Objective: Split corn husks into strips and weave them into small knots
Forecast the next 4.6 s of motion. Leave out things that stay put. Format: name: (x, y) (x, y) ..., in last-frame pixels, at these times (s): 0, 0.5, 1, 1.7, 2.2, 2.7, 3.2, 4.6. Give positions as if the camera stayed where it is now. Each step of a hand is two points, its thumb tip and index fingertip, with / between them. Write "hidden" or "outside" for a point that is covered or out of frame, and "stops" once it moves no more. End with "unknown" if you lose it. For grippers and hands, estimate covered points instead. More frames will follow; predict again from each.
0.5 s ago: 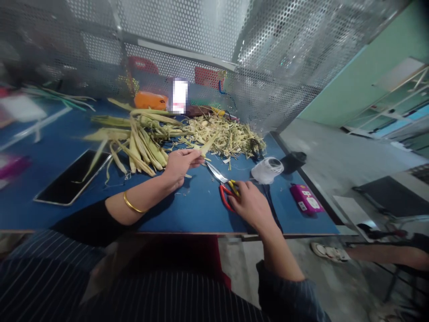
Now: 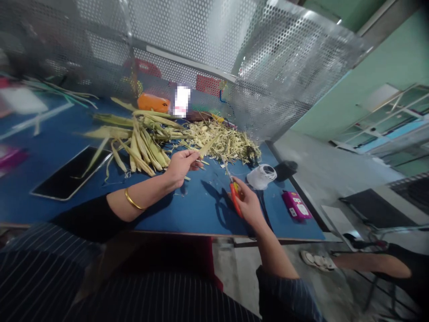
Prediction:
red and yellow handled scissors: (234, 189) (223, 187) (221, 188) (221, 189) (218, 194) (220, 198) stops
pale corn husk strip: (203, 151) (201, 150) (207, 160) (206, 160) (200, 157) (200, 155) (205, 164) (208, 169)
left hand: (201, 153)/(201, 157) (199, 152)/(198, 155) (206, 160)/(205, 163) (205, 162)/(205, 166) (201, 154)/(199, 158) (200, 153)/(199, 158) (206, 160)/(205, 165) (209, 165)/(207, 168)
right hand: (229, 194)/(232, 178) (216, 200)/(220, 181) (216, 196)/(218, 179) (216, 197)/(216, 184) (221, 201)/(221, 192) (218, 170)/(219, 171) (250, 162)/(247, 162) (208, 169)/(208, 171)

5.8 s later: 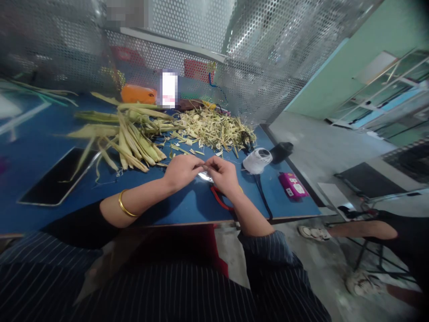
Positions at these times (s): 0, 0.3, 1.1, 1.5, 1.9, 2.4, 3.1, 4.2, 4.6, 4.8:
red and yellow handled scissors: (215, 187) (215, 187) (215, 187) (215, 187) (215, 187) (224, 190) (242, 191) (234, 181) (242, 184) (242, 184)
pale corn husk strip: (204, 165) (205, 167) (204, 162) (202, 163) (203, 168) (198, 157) (198, 157) (201, 156) (197, 153) (195, 154)
thin white thread: hidden hidden (240, 153) (228, 166) (219, 166) (213, 159) (210, 160) (194, 187) (193, 183) (191, 182)
left hand: (203, 168)/(207, 170) (204, 168)/(205, 171) (206, 163)/(205, 167) (206, 162)/(205, 167) (207, 168)/(204, 173) (198, 157)/(198, 160) (200, 159)/(199, 162) (204, 159)/(202, 163) (204, 158)/(199, 162) (197, 157)/(197, 160)
right hand: (206, 167)/(206, 170) (216, 162)/(214, 159) (234, 157)/(232, 157) (205, 183)/(202, 181) (192, 201)/(186, 196) (237, 203)/(234, 186) (249, 189)/(236, 189) (233, 182)/(235, 177) (198, 153)/(197, 154) (199, 153)/(197, 154)

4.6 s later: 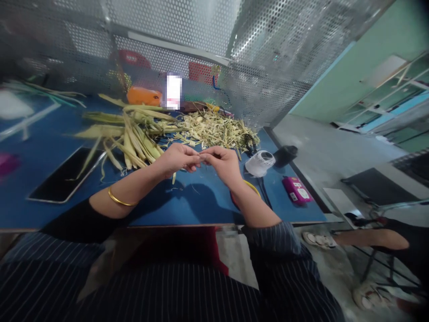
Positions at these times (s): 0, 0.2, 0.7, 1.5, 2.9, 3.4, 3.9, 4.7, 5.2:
pale corn husk strip: (200, 155) (198, 155) (203, 157) (214, 151) hidden hidden hidden hidden hidden
cross-shaped woven corn husk knot: (174, 176) (174, 176) (174, 176) (174, 176) (204, 157) (201, 157) (197, 155) (202, 156) (201, 158)
thin white thread: (195, 184) (193, 183) (195, 184) hidden hidden hidden hidden (213, 181) (215, 186)
left hand: (206, 160)/(202, 163) (200, 158)/(200, 161) (204, 159)/(202, 161) (195, 148)/(194, 141) (199, 159)/(201, 155) (205, 160)/(205, 154) (199, 155)/(200, 151) (205, 157)/(201, 152) (205, 160)/(201, 155)
right hand: (201, 154)/(200, 156) (202, 154)/(200, 155) (206, 156)/(206, 159) (216, 151)/(216, 153) (210, 151)/(210, 153) (207, 153)/(207, 156) (221, 144)/(221, 148) (208, 153)/(207, 155) (204, 156)/(205, 159)

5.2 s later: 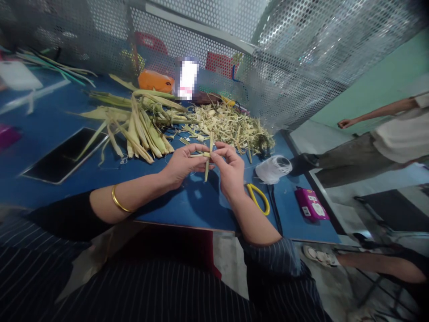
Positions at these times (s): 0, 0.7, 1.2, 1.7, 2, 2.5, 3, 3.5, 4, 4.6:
cross-shaped woven corn husk knot: (208, 155) (208, 155) (209, 156) (211, 158) (211, 156) (209, 156) (209, 159) (203, 162) stops
left hand: (212, 158)/(209, 151) (212, 154)/(210, 152) (210, 155)/(208, 153) (213, 162)/(212, 158) (215, 158)/(212, 158) (213, 159)/(209, 156) (211, 160)/(207, 160) (204, 159)/(205, 161) (207, 165)/(204, 163) (204, 166)/(204, 166)
right hand: (212, 153)/(213, 156) (216, 152)/(216, 152) (210, 158)/(205, 160) (214, 153)/(214, 158) (215, 152)/(215, 157) (212, 151)/(217, 156) (214, 153)/(220, 144) (212, 158)/(206, 159) (210, 162)/(208, 166) (209, 160)/(208, 161)

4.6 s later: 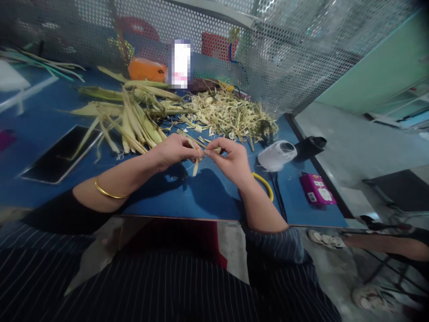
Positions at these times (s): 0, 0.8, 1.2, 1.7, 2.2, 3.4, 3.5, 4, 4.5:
cross-shaped woven corn husk knot: (200, 155) (201, 157) (201, 153) (199, 147) (186, 133) (192, 143) (194, 145) (196, 148) (195, 144)
thin white thread: hidden hidden (209, 156) (192, 168) (202, 155) (199, 146) stops
left hand: (202, 157)/(202, 157) (205, 160)/(204, 159) (206, 153)/(204, 154) (205, 143)/(200, 144) (194, 128)/(190, 129) (197, 139)/(194, 141) (200, 142)/(197, 144) (199, 146)/(199, 149) (198, 141)/(197, 144)
right hand: (207, 151)/(206, 151) (207, 149)/(210, 158) (216, 137)/(212, 145) (197, 154)/(201, 155) (215, 142)/(219, 148) (204, 147)/(205, 150) (205, 144)/(208, 146) (205, 142)/(208, 144) (204, 145)/(204, 144)

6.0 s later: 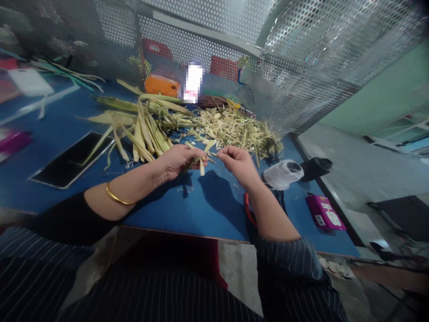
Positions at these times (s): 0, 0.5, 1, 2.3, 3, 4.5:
cross-shaped woven corn husk knot: (203, 157) (205, 159) (203, 157) (212, 164) (206, 164) (211, 159)
thin white thread: (212, 156) (213, 160) (213, 156) hidden (215, 173) (259, 172)
left hand: (208, 154)/(206, 157) (208, 157)/(206, 160) (209, 154)/(207, 158) (220, 166)/(214, 165) (214, 166)/(211, 167) (216, 161)/(212, 158)
right hand: (216, 154)/(221, 160) (215, 155)/(218, 162) (220, 151)/(222, 158) (215, 159)/(217, 164) (212, 163)/(208, 167) (220, 154)/(217, 158)

